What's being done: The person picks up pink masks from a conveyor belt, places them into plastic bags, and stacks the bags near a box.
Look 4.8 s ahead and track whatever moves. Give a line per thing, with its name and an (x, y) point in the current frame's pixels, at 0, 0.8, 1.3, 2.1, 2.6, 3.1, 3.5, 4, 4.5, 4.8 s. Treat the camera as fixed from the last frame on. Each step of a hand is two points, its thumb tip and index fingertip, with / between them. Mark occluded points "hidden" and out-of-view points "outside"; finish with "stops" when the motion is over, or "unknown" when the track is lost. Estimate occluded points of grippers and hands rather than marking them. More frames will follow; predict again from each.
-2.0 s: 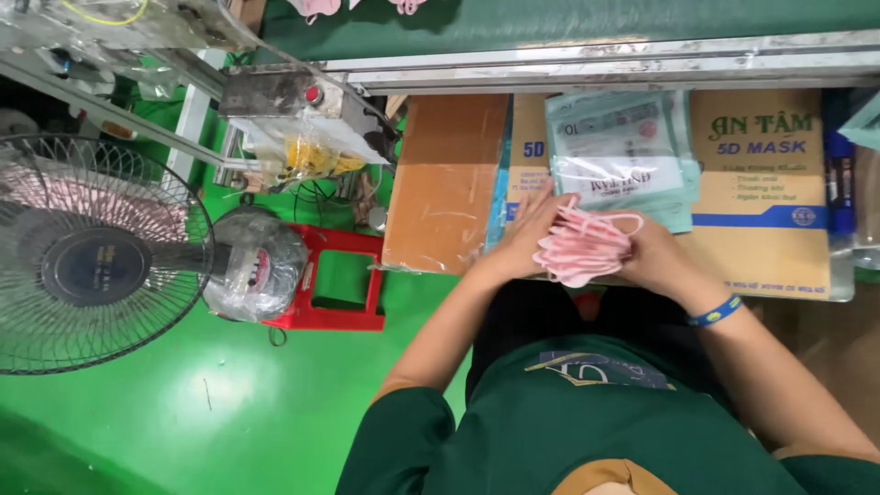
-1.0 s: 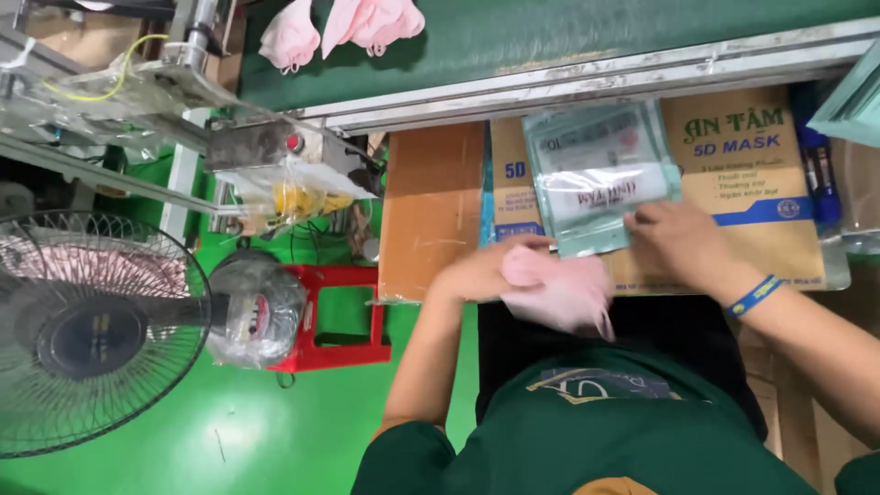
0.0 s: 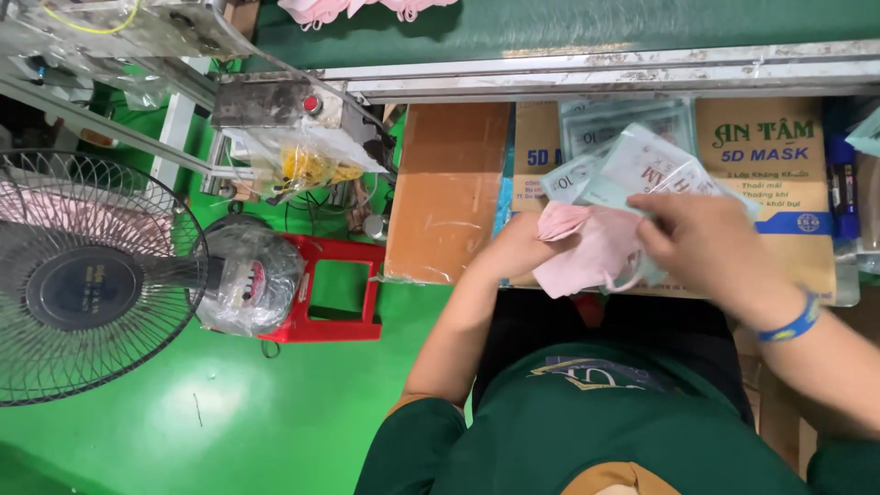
stack of pink masks: (587, 247) (638, 199) (649, 234) (667, 294) (690, 311) (641, 305) (695, 206) hidden hidden hidden
stack of pink masks: (406, 5) (406, 5) (406, 5) (406, 5) (406, 5) (406, 5) (406, 5) (406, 5) outside outside
teal printed plastic bag: (660, 186) (651, 172) (650, 307) (665, 282) (683, 300) (642, 297) (673, 187) hidden hidden hidden
left hand: (574, 244)/(578, 230) (593, 238)/(608, 213) (620, 322)/(647, 312) (610, 266)/(610, 258) (596, 284)/(601, 272) (608, 282)/(606, 272) (544, 208)/(545, 176) (553, 191)/(554, 171) outside outside
right hand: (640, 225)/(631, 200) (604, 283)/(591, 239) (639, 330)/(628, 286) (671, 263)/(661, 250) (707, 273)/(701, 258) (667, 284)/(651, 266) (721, 243)/(729, 216) (744, 153)/(735, 149) (686, 189)/(686, 182) (699, 181)/(699, 176)

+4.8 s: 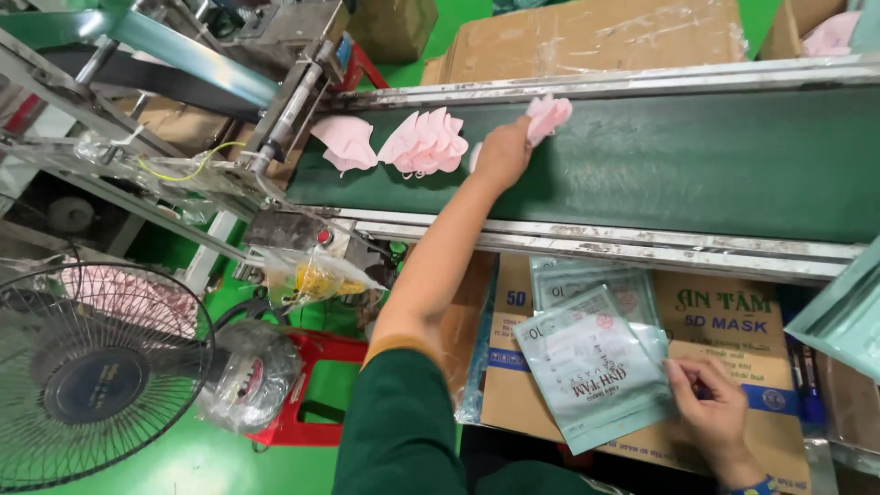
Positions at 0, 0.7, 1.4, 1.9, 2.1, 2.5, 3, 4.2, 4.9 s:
stack of pink masks: (540, 121) (588, 375) (529, 404) (507, 439) (518, 412) (601, 491) (560, 448) outside outside
teal printed plastic bag: (594, 368) (594, 368) (594, 368) (603, 395) (604, 414) (629, 365) (602, 446) outside outside
left hand: (529, 143)/(528, 130) (567, 388)/(555, 300) (531, 407)/(526, 357) (501, 432)/(512, 406) (504, 399)/(512, 376) (568, 468)/(596, 450) (540, 431)/(551, 410) outside/(618, 471) (579, 484)/(569, 467)
right hand: (670, 372)/(669, 366) (596, 380)/(594, 357) (542, 411)/(533, 372) (601, 447)/(584, 422) (648, 457)/(618, 431) (599, 408)/(605, 404) (615, 406)/(596, 389) (654, 453)/(648, 425) (675, 471)/(654, 445)

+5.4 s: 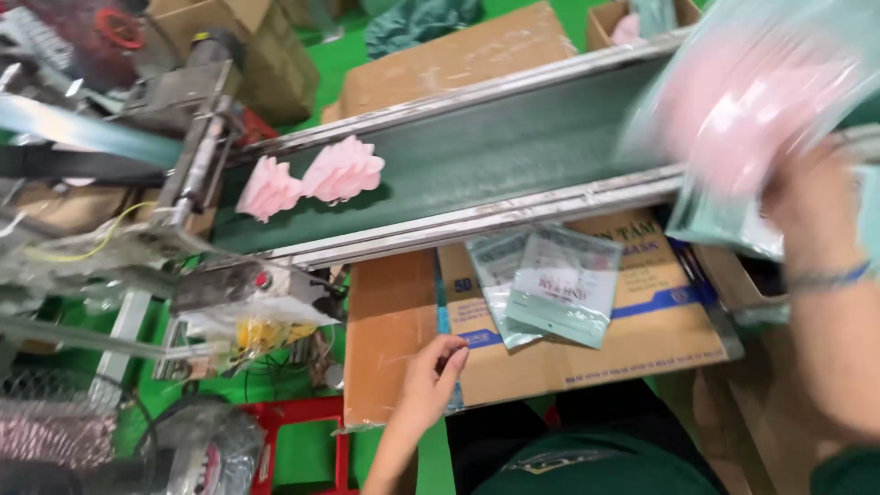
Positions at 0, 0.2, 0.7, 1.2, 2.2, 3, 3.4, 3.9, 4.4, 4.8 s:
stack of pink masks: (342, 169) (342, 169) (342, 169) (419, 142) (527, 306) (507, 365) (510, 395) (500, 415) (563, 410) (551, 388)
left hand: (464, 352)/(464, 349) (503, 366)/(502, 355) (500, 364)/(497, 356) (413, 183)/(411, 133) (504, 311)/(459, 251) (520, 401)/(494, 345) (500, 386)/(492, 357) (496, 420)/(502, 399) (559, 417)/(561, 391) (551, 404)/(549, 352)
right hand: (786, 118)/(758, 111) (733, 200)/(720, 186) (592, 311)/(592, 311) (585, 318)/(586, 320) (563, 332)/(555, 309) (531, 401)/(522, 358) (521, 395)/(504, 370) (556, 395)/(540, 365) (563, 333)/(570, 327) (554, 317)/(539, 311)

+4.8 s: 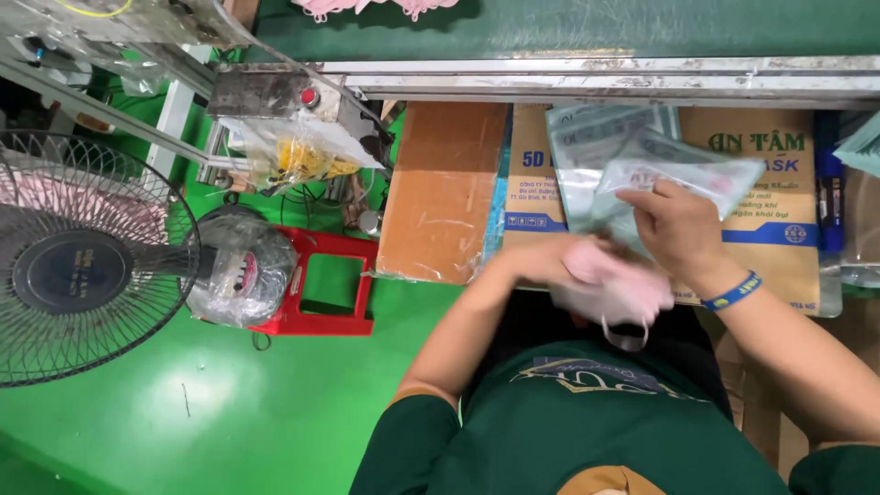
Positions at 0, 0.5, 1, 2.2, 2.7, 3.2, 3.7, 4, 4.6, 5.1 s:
stack of pink masks: (615, 283) (612, 202) (664, 234) (657, 313) (645, 315) (650, 283) hidden hidden hidden hidden
teal printed plastic bag: (677, 190) (702, 181) (653, 238) (647, 304) (633, 309) (647, 269) hidden hidden hidden hidden
left hand: (597, 290)/(615, 238) (599, 225)/(603, 210) (615, 250)/(633, 249) (608, 295)/(595, 281) (624, 283)/(617, 272) (556, 260)/(559, 240) (561, 239)/(562, 224) (553, 220)/(557, 197) outside outside
right hand: (641, 203)/(625, 191) (608, 233)/(612, 183) (604, 297)/(597, 247) (699, 279)/(691, 268) (684, 282)/(670, 264) (684, 300)/(671, 266) (781, 184)/(767, 180) (648, 229)/(648, 235) (631, 233)/(631, 235) (653, 154)/(658, 132)

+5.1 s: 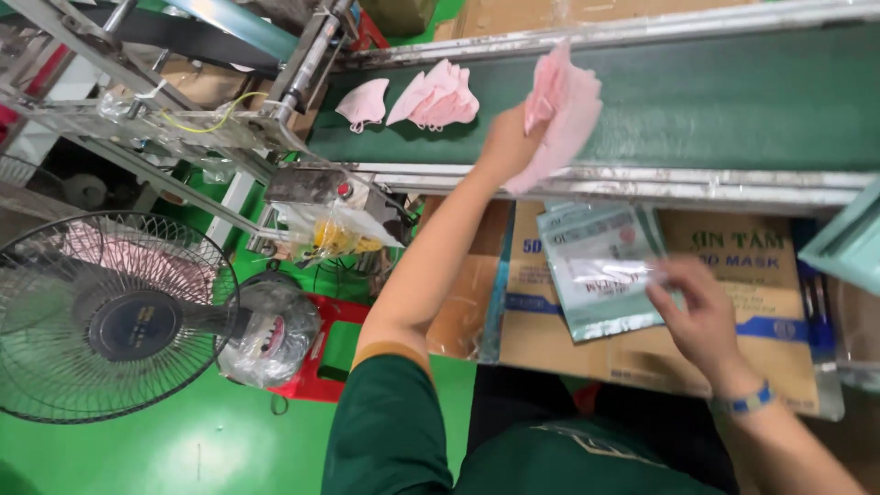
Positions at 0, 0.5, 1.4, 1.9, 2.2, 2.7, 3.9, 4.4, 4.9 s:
stack of pink masks: (557, 114) (621, 313) (581, 368) (529, 314) (619, 451) (619, 461) (643, 474) (622, 442) (601, 425)
teal printed plastic bag: (605, 272) (605, 272) (605, 272) (615, 306) (605, 323) (608, 326) (607, 447) (607, 434) (602, 415)
left hand: (548, 118)/(546, 102) (581, 330)/(547, 240) (557, 381)/(556, 343) (505, 342)/(515, 324) (590, 445)/(620, 407) (582, 450)/(613, 434) (630, 479)/(648, 473) (595, 416)/(594, 368) (563, 399)/(562, 390)
right hand: (650, 292)/(654, 273) (625, 344)/(627, 323) (590, 386)/(583, 358) (663, 350)/(639, 326) (626, 387)/(622, 368) (616, 360)/(601, 346) (611, 458)/(590, 399) (623, 399)/(618, 393) (632, 440)/(618, 399)

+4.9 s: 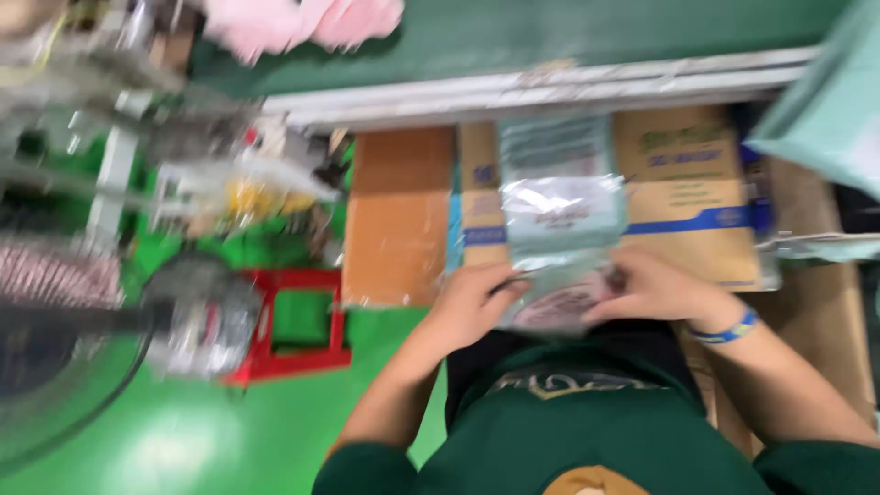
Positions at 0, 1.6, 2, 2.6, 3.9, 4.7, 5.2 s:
stack of pink masks: (355, 18) (355, 18) (355, 18) outside (492, 227) (494, 270) (519, 245)
left hand: (521, 289)/(519, 280) (509, 266)/(504, 248) (510, 258)/(508, 237) (432, 5)/outside (527, 264)/(524, 212) (498, 259)/(494, 232) (503, 285)/(496, 209)

